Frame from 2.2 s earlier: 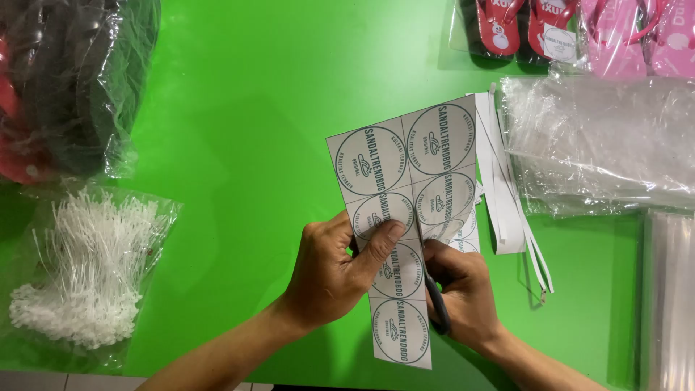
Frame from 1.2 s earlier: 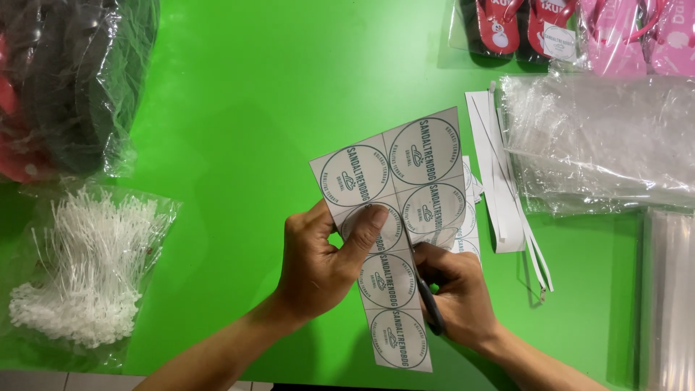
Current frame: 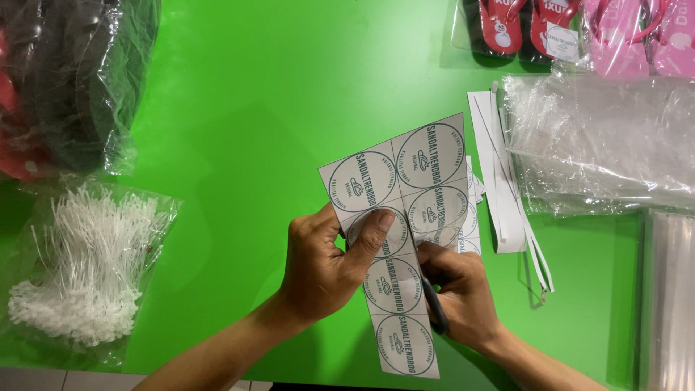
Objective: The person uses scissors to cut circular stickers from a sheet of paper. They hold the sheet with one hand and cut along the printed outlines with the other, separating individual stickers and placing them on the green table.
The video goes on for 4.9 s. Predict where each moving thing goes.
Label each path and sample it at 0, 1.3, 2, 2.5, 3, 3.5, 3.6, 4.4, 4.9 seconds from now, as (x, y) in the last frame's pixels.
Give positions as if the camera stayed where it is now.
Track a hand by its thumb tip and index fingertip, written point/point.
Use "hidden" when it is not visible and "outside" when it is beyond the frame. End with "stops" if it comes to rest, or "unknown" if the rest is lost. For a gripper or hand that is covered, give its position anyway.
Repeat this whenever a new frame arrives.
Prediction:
printed sticker sheet: (393, 239) (397, 250) (400, 260) (391, 266) (392, 277) (394, 278) (394, 278) (397, 283) (398, 287)
left hand: (387, 222)/(373, 233) (393, 225)/(371, 245) (398, 231)/(383, 242) (386, 217)/(384, 226) (390, 223)/(386, 225) (390, 223)/(384, 230) (390, 223)/(384, 230) (396, 229)/(391, 231) (396, 230)/(387, 238)

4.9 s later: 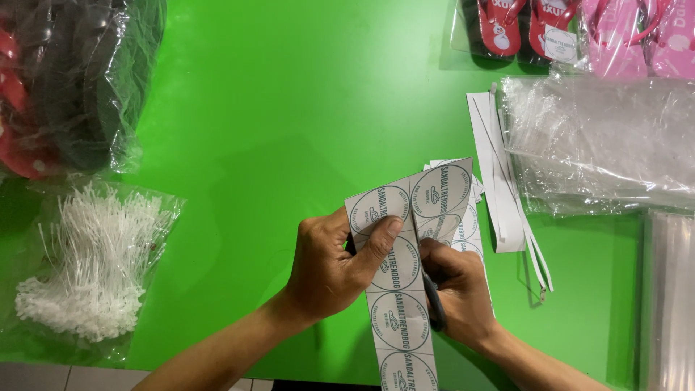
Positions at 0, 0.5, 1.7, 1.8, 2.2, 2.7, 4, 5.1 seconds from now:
printed sticker sheet: (396, 282) (398, 290) (398, 292) (399, 292) (388, 298) (391, 304) (393, 305) (397, 305)
left hand: (395, 227)/(386, 235) (396, 229)/(378, 248) (397, 229)/(370, 255) (397, 230)/(370, 256) (385, 216)/(372, 242) (388, 223)/(373, 242) (394, 229)/(378, 245) (400, 235)/(382, 248)

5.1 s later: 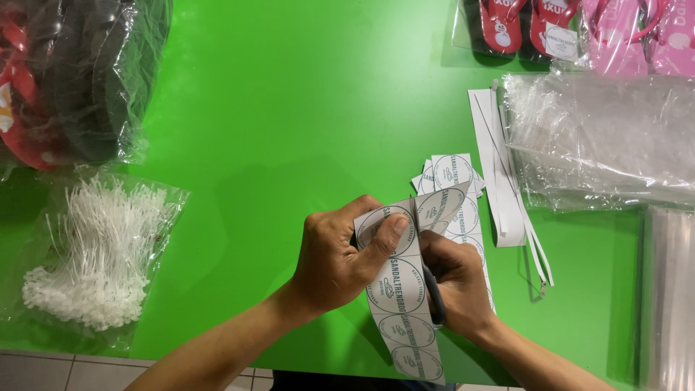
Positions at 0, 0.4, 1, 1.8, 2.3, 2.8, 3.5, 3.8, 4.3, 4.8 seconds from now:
black-handled scissors: (430, 279) (430, 278) (430, 276) (431, 276) (429, 272) (447, 248) (501, 215) (508, 219) (416, 260) (426, 259)
printed sticker sheet: (399, 291) (399, 290) (399, 294) (400, 292) (398, 292) (356, 222) (373, 205) (377, 215) (339, 201) (357, 215)
strip of printed stickers: hidden hidden hidden hidden (440, 213) (399, 226) stops
left hand: (401, 223)/(384, 237) (402, 223)/(384, 239) (404, 226)/(386, 240) (405, 227)/(384, 243) (405, 225)/(383, 243) (316, 165)/(322, 182) (415, 230)/(400, 259) (419, 227)/(402, 261) (373, 200)/(382, 241) (393, 213)/(412, 214)
right hand: (397, 267)/(399, 268) (398, 269)/(404, 274) (400, 266)/(407, 273) (398, 269)/(406, 273) (399, 262)/(408, 277) (418, 268)/(407, 247) (452, 221)/(468, 198) (458, 215)/(473, 190) (390, 283)/(389, 254) (398, 275)/(396, 253)

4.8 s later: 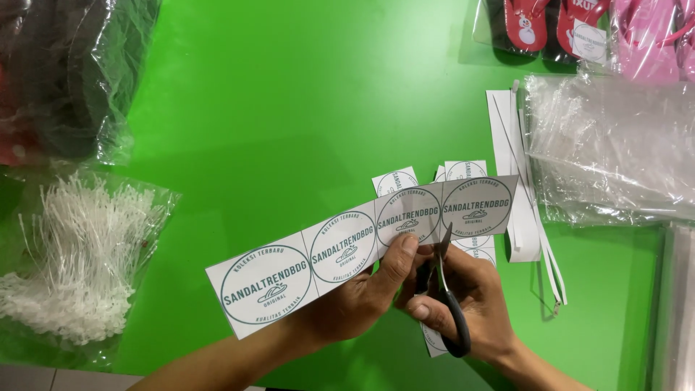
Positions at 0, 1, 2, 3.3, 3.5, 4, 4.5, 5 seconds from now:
printed sticker sheet: (369, 239) (369, 243) (368, 240) (366, 238) (364, 238) (372, 246) (373, 246) (380, 253)
left hand: (412, 241)/(431, 238) (417, 241)/(436, 240) (413, 242)/(434, 239) (412, 241)/(426, 256) (412, 241)/(427, 261) (422, 250)/(432, 253) (420, 250)/(430, 257) (426, 254)/(426, 266)
right hand: (412, 306)/(408, 275) (415, 304)/(417, 285) (415, 298)/(418, 287) (410, 293)/(431, 309) (411, 294)/(431, 312) (417, 293)/(425, 288) (418, 293)/(439, 304) (419, 290)/(424, 287)

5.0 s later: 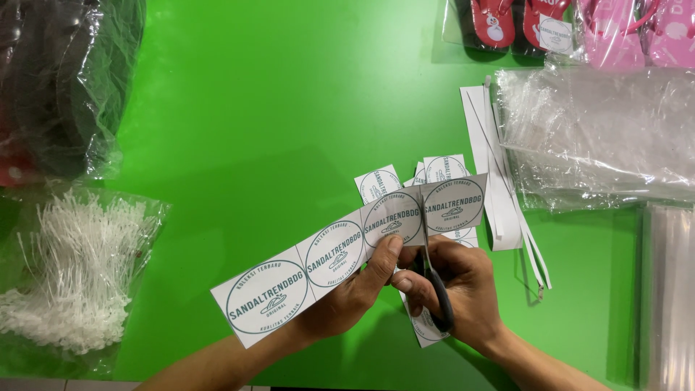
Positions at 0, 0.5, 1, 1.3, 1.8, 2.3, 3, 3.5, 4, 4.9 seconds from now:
black-handled scissors: (430, 269) (430, 268) (433, 266) (433, 266) (435, 265) (424, 246) (425, 236) (473, 229) (415, 272) (413, 281)
printed sticker sheet: (356, 244) (356, 244) (362, 245) (361, 244) (359, 239) (333, 230) (326, 218) (350, 226) (329, 194) (374, 226)
single square sticker: hidden hidden hidden hidden (456, 205) (397, 181) stops
left hand: (397, 242)/(401, 255) (398, 239)/(410, 239) (400, 243)/(410, 244) (399, 242)/(410, 254) (404, 239)/(427, 235) (396, 221)/(393, 251) (378, 213)/(394, 252) (408, 224)/(396, 260) (351, 204)/(366, 230) (394, 238)/(401, 240)
right hand: (396, 277)/(404, 276) (399, 275)/(404, 273) (400, 274)/(411, 274) (401, 274)/(412, 278) (400, 272)/(405, 272) (391, 253)/(404, 265) (392, 241)/(397, 245) (433, 229)/(437, 227) (385, 292)/(390, 271) (386, 307)/(398, 290)

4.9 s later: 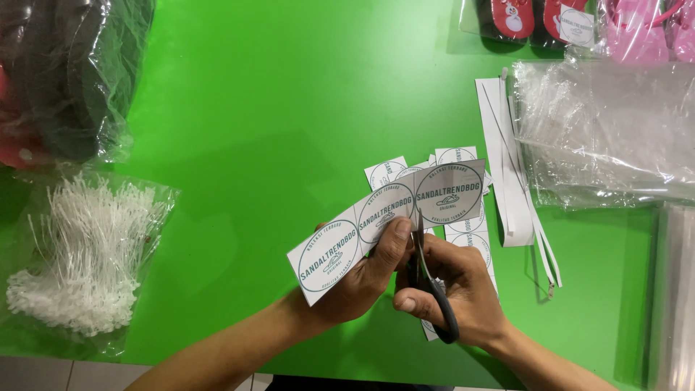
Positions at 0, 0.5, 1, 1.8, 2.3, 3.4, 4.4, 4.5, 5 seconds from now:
printed sticker sheet: (387, 217) (385, 218) (383, 215) (375, 213) (384, 223) (392, 227) stops
left hand: (408, 230)/(413, 232) (407, 228)/(410, 235) (404, 224)/(418, 225) (401, 226)/(406, 243) (406, 233)/(417, 230) (407, 236)/(425, 229) (409, 234)/(432, 224) stops
right hand: (398, 300)/(409, 283) (398, 297)/(407, 283) (398, 292)/(396, 272) (394, 287)/(411, 285) (395, 290)/(411, 286) (397, 285)/(420, 287) (399, 280)/(405, 270) (401, 282)/(406, 267) (401, 277)/(408, 273)

